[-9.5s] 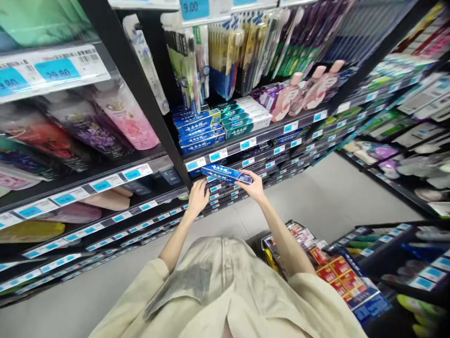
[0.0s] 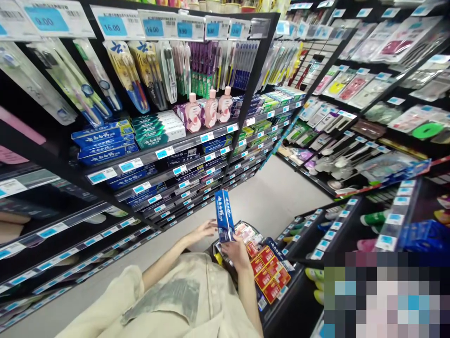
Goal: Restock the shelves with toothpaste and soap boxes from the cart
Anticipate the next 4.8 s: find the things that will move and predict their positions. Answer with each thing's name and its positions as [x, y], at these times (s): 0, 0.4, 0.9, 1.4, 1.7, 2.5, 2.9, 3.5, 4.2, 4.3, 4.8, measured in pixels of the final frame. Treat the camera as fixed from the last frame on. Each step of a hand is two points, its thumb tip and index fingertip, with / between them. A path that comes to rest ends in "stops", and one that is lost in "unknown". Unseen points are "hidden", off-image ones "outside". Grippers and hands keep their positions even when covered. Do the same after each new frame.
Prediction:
blue toothpaste box: [224, 217] [198, 223] [197, 226] [200, 226] [199, 222] [200, 223] [199, 223] [198, 224] [198, 234] [201, 236] [212, 228]
left hand: [214, 229]/[218, 222] [188, 205]/[192, 201] [178, 207]/[182, 204] [180, 205]/[184, 205] [178, 206]/[182, 206] [180, 207]/[182, 207] [178, 207]/[179, 202] [179, 204]/[179, 198] [167, 209]/[174, 213] [171, 209]/[177, 215] [185, 218]/[186, 205]
right hand: [231, 234]/[227, 237] [216, 233]/[213, 238] [216, 231]/[214, 238] [219, 230]/[217, 239] [219, 229]/[217, 234] [217, 231]/[216, 234] [220, 230]/[214, 233] [209, 243]/[213, 229] [214, 247]/[224, 233] [216, 246]/[225, 233] [227, 241]/[240, 229]

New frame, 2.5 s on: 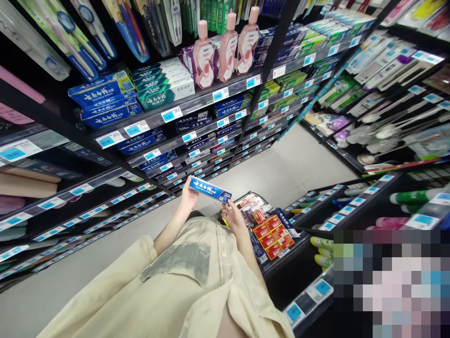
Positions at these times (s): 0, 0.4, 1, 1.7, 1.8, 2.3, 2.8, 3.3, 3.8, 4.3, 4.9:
blue toothpaste box: [210, 191] [210, 191] [208, 192] [209, 200] [211, 203] [223, 196] [224, 198] [220, 196] stops
left hand: [191, 175]/[192, 175] [189, 174]/[189, 170] [189, 171]/[189, 166] [177, 175]/[185, 180] [181, 176]/[187, 182] [195, 185]/[196, 172] [195, 185]/[197, 172] [193, 185]/[195, 172] [193, 187]/[193, 174] [196, 189]/[195, 174] [196, 174]/[194, 177]
right hand: [227, 199]/[226, 201] [231, 198]/[224, 201] [219, 209]/[224, 197] [224, 213]/[234, 201] [226, 212]/[236, 201] [237, 209]/[252, 198] [240, 210]/[253, 200] [237, 209]/[247, 200] [235, 210]/[246, 201] [238, 212]/[239, 197] [239, 199]/[239, 201]

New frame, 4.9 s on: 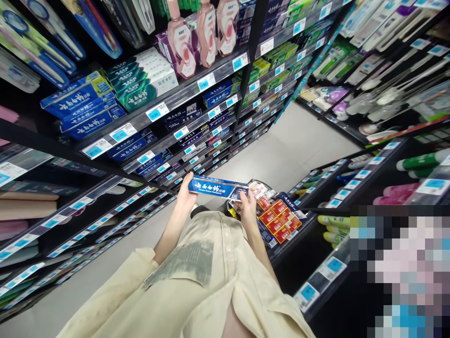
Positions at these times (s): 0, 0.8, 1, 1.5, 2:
blue toothpaste box: [219, 189] [217, 189] [212, 190] [190, 177] [166, 137]
right hand: [240, 191]/[240, 192] [234, 192]/[233, 193] [225, 196]/[227, 192] [200, 182]/[204, 175] [171, 138]/[178, 136]

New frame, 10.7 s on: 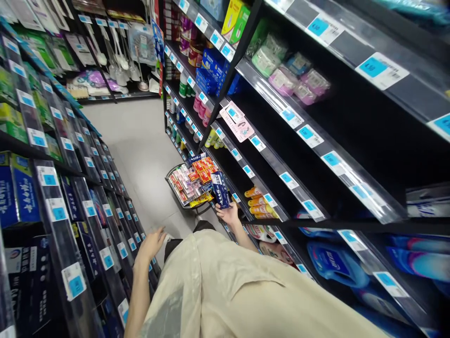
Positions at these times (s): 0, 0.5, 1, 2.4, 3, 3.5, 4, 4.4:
dark navy and white toothpaste box: [220, 190] [222, 195] [223, 209] [225, 213] [225, 214] [222, 214] [216, 211] [222, 212]
left hand: [165, 233]/[166, 228] [199, 205]/[204, 203] [202, 216]/[206, 215] [29, 311]/outside [42, 316]/outside [20, 315]/outside [18, 322]/outside [191, 218]/[196, 211]

